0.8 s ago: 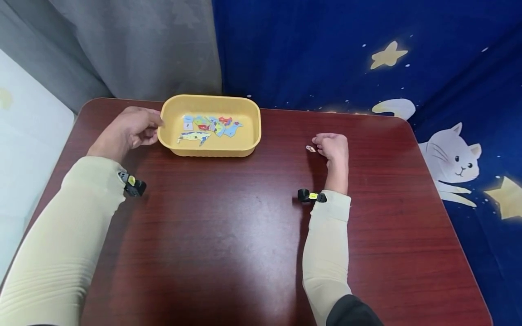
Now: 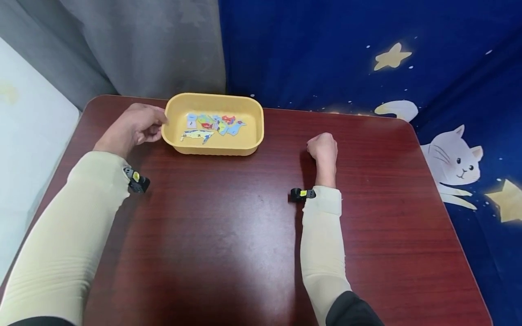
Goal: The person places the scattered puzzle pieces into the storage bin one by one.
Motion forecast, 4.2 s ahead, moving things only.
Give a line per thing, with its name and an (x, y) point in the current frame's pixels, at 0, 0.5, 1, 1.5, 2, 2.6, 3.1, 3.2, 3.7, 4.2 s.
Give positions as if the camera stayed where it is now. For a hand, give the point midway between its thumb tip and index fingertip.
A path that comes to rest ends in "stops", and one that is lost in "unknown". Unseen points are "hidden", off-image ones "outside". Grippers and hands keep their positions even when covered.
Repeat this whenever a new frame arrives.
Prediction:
small pale puzzle piece: (306, 143) (301, 139) (287, 128) (267, 113) (244, 119) (223, 131) (217, 138) stops
right hand: (304, 145) (297, 137) (284, 119) (264, 104) (237, 108) (219, 126) (214, 132) stops

